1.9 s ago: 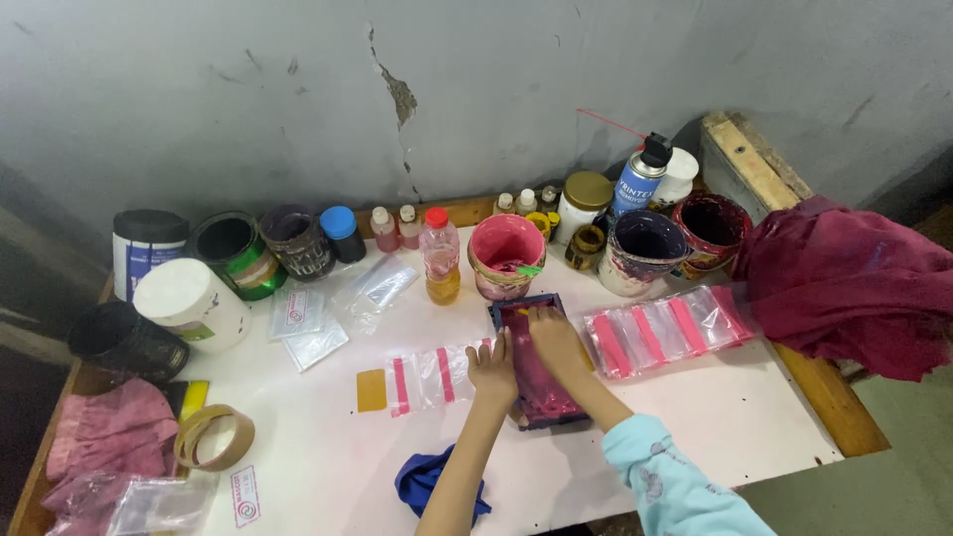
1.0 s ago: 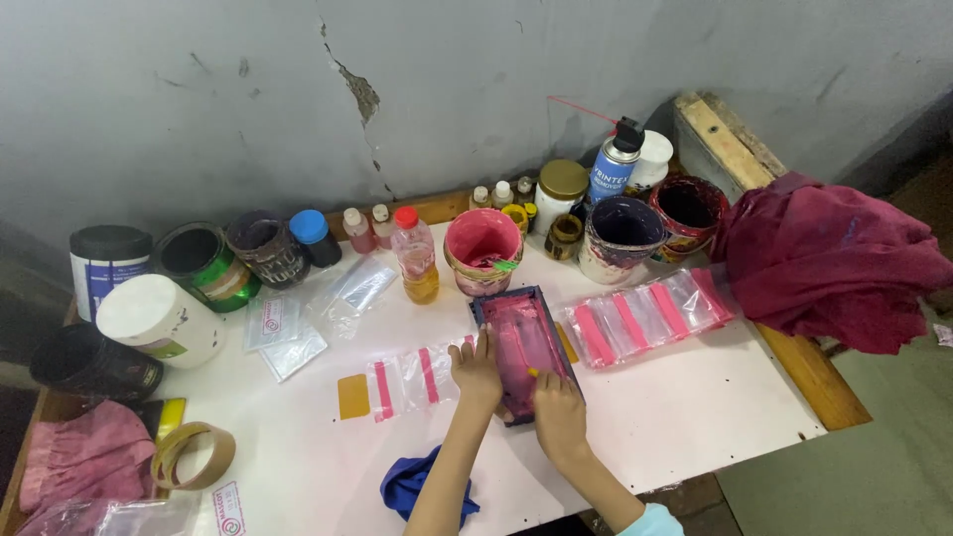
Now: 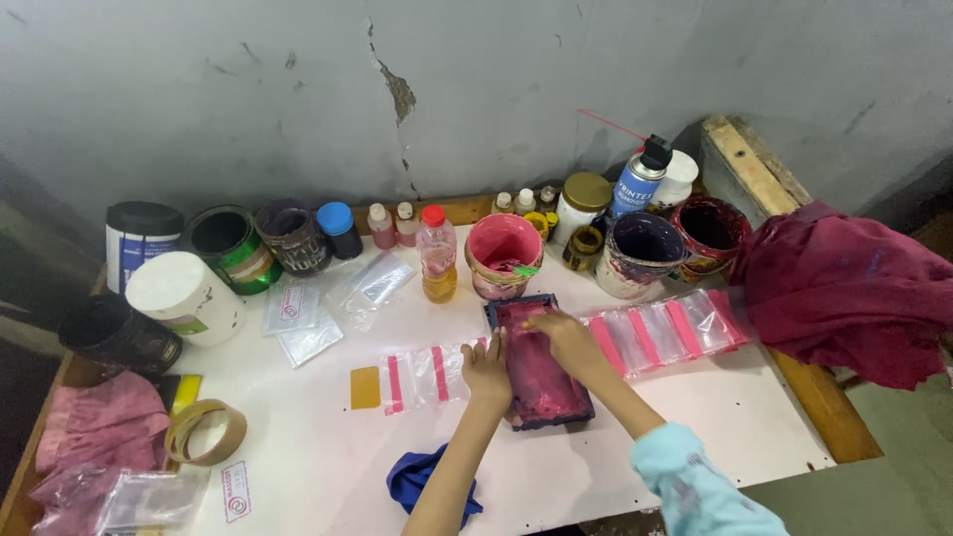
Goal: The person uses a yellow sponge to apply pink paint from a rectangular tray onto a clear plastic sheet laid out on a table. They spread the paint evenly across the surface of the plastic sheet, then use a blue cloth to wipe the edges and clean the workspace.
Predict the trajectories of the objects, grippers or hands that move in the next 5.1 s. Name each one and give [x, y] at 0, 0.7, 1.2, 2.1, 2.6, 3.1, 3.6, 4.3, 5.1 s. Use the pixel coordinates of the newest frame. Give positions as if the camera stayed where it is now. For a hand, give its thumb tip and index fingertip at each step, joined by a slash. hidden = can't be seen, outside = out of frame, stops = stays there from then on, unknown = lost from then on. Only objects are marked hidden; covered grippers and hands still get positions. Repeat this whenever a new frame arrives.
yellow squeegee sponge: [530, 323] [536, 392] [546, 358] [558, 388] [542, 382] [530, 357] [518, 325] [532, 337] [530, 333]
left hand: [494, 364]/[503, 332] [490, 365]/[504, 331] [493, 363]/[506, 328] [494, 366]/[505, 330] [494, 365]/[506, 330] [494, 366]/[507, 328] [490, 367]/[502, 333] [492, 371]/[506, 334] [504, 391]/[505, 347]
right hand: [546, 326]/[523, 323] [547, 395]/[539, 389] [564, 354]/[541, 359] [575, 382]/[556, 387] [561, 377]/[547, 379] [545, 358]/[527, 354] [539, 329]/[517, 321] [551, 342]/[532, 339] [546, 336]/[529, 335]

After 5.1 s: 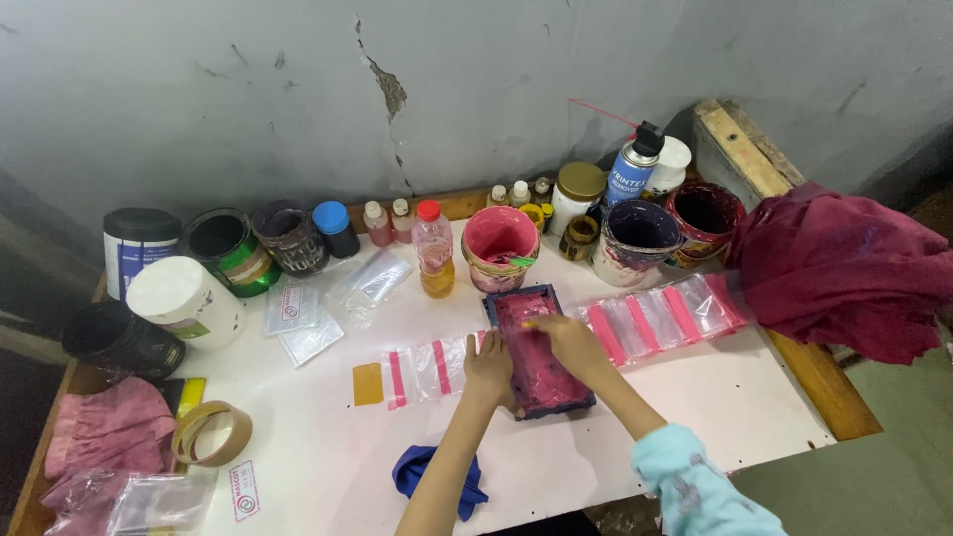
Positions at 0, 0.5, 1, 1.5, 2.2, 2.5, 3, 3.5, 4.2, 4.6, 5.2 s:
yellow squeegee sponge: [530, 325] [533, 364] [521, 321] [556, 381] [522, 319] [541, 393] [523, 330] [523, 313] [533, 336] [538, 357] [523, 335]
left hand: [506, 382]/[506, 339] [503, 359]/[509, 338] [502, 387]/[505, 343] [502, 369]/[506, 339] [498, 379]/[507, 339] [515, 407]/[505, 338] [499, 363]/[506, 338] [498, 386]/[506, 338] [497, 391]/[506, 339] [496, 367]/[504, 339] [497, 361]/[506, 340]
right hand: [547, 327]/[529, 327] [550, 366]/[532, 357] [539, 323]/[523, 321] [578, 383]/[560, 377] [538, 321]/[518, 320] [566, 398]/[545, 387] [540, 334]/[521, 328] [538, 312]/[520, 312] [549, 337]/[533, 334] [554, 367]/[538, 357] [541, 338]/[521, 336]

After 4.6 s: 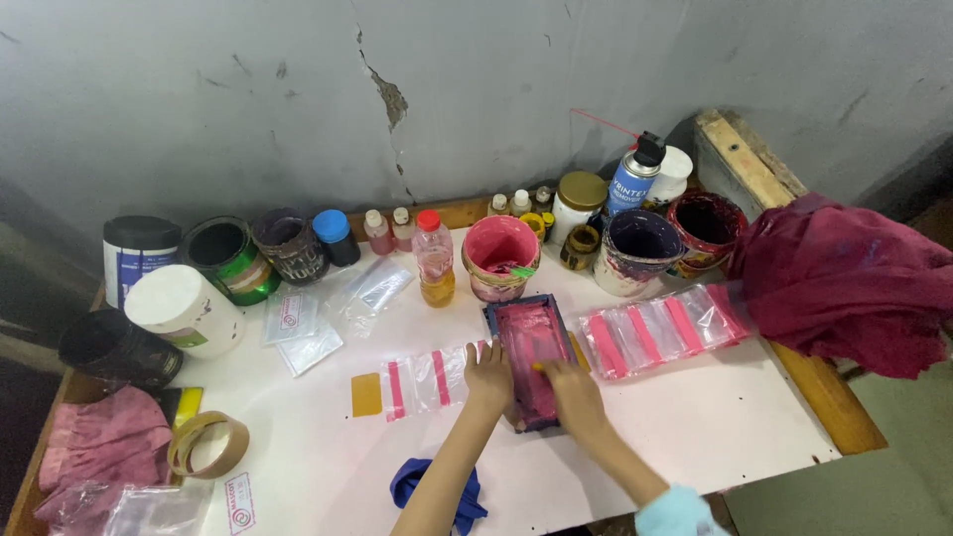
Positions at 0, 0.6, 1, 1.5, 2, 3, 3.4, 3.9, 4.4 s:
yellow squeegee sponge: [539, 366] [524, 344] [532, 341] [531, 366] [525, 348] [558, 409] stops
blue cloth: [430, 493] [430, 493] [430, 493] [430, 493] [430, 493] [435, 485] [433, 480] [373, 467] [373, 467]
left hand: [497, 377]/[504, 348] [497, 371]/[507, 349] [498, 374]/[510, 346] [496, 373]/[506, 347] [495, 382]/[506, 351] [448, 485]/[440, 461] [439, 479]/[433, 471] [443, 429]/[431, 401] [469, 370]/[470, 363]
right hand: [554, 377]/[538, 366] [541, 347]/[521, 345] [552, 340]/[529, 341] [546, 368]/[528, 361] [549, 350]/[526, 350] [448, 512]/[438, 469] [458, 474]/[444, 471] [552, 429]/[556, 409] [535, 421]/[532, 411]

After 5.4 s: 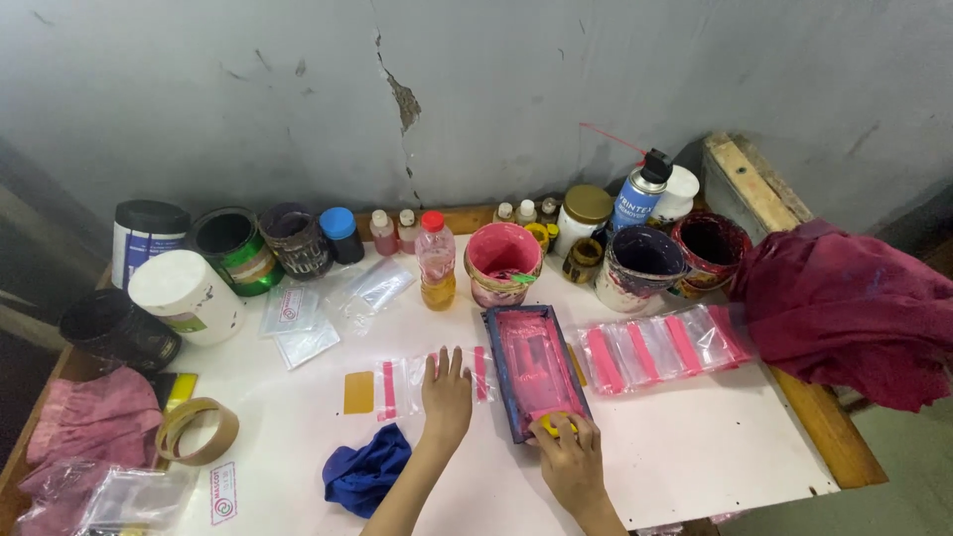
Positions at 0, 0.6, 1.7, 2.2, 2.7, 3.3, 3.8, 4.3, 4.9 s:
yellow squeegee sponge: [558, 427] [562, 421] hidden hidden [280, 481] stops
rectangular blue-framed tray with pink paint: [536, 372] [540, 368] [331, 401] [268, 424] stops
blue cloth: [368, 469] [368, 469] hidden hidden [433, 478] [501, 462] [565, 396] [555, 375] [551, 377]
right hand: [549, 436]/[533, 427] [543, 433]/[542, 420] [329, 488]/[334, 476] [241, 510]/[257, 491] [320, 477]/[330, 446] [509, 444]/[511, 438] [564, 398]/[561, 383] [550, 388]/[544, 382] [552, 399]/[547, 388]

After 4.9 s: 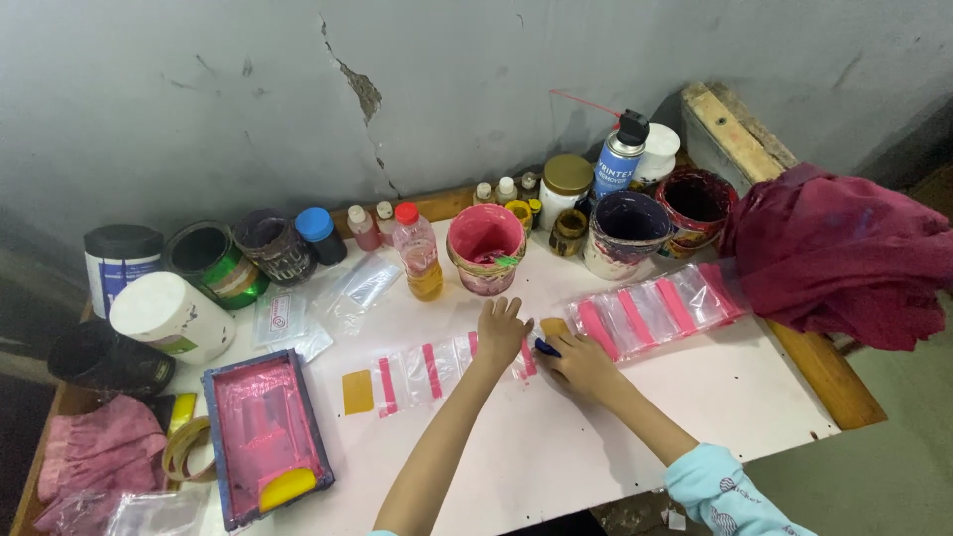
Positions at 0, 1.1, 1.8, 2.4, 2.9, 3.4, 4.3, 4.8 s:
blue cloth: [546, 350] [553, 368] [518, 397] [502, 365] [513, 367] stops
left hand: [534, 325]/[521, 328] [532, 317]/[522, 311] [473, 337]/[504, 327] [478, 336]/[494, 335] [487, 336]/[494, 334] stops
right hand: [550, 371]/[544, 361] [558, 385]/[544, 377] [498, 423]/[514, 393] [510, 388]/[503, 359] [506, 393]/[505, 360] [508, 395]/[503, 364] [521, 402]/[508, 368] [525, 401]/[511, 371]

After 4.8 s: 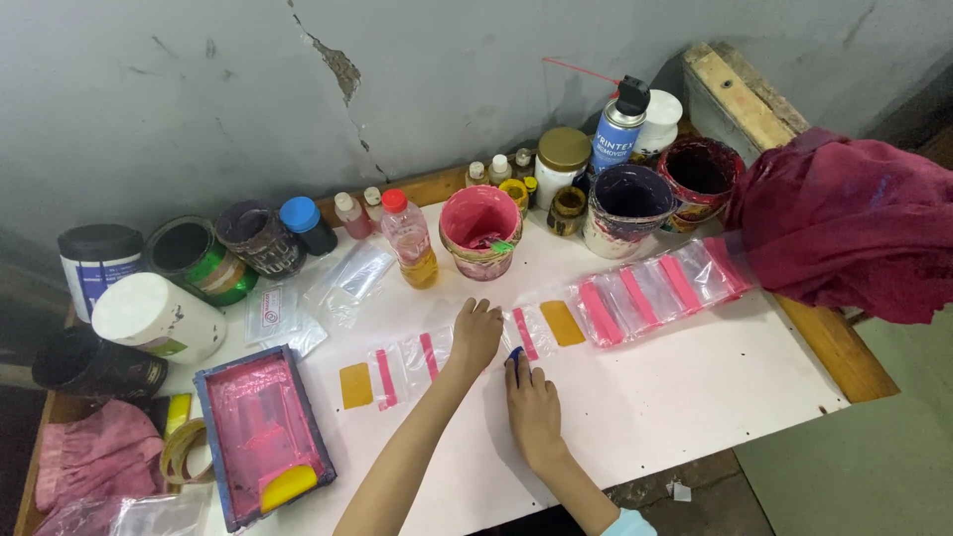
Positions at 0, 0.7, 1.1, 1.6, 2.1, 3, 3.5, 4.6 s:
blue cloth: [517, 357] [521, 363] [512, 394] [507, 381] [535, 375] [508, 380] [540, 371] [496, 344]
left hand: [492, 326]/[497, 318] [496, 324]/[496, 326] [495, 322]/[496, 326] [491, 323]/[494, 329] [491, 325]/[495, 329] [490, 327]/[494, 330] [490, 327]/[494, 327] [463, 324]/[485, 310]
right hand: [529, 389]/[513, 359] [547, 405]/[519, 368] [529, 418]/[504, 399] [515, 420]/[501, 382] [545, 400]/[537, 373] [506, 411]/[505, 372] [544, 394]/[538, 363] [496, 360]/[487, 347]

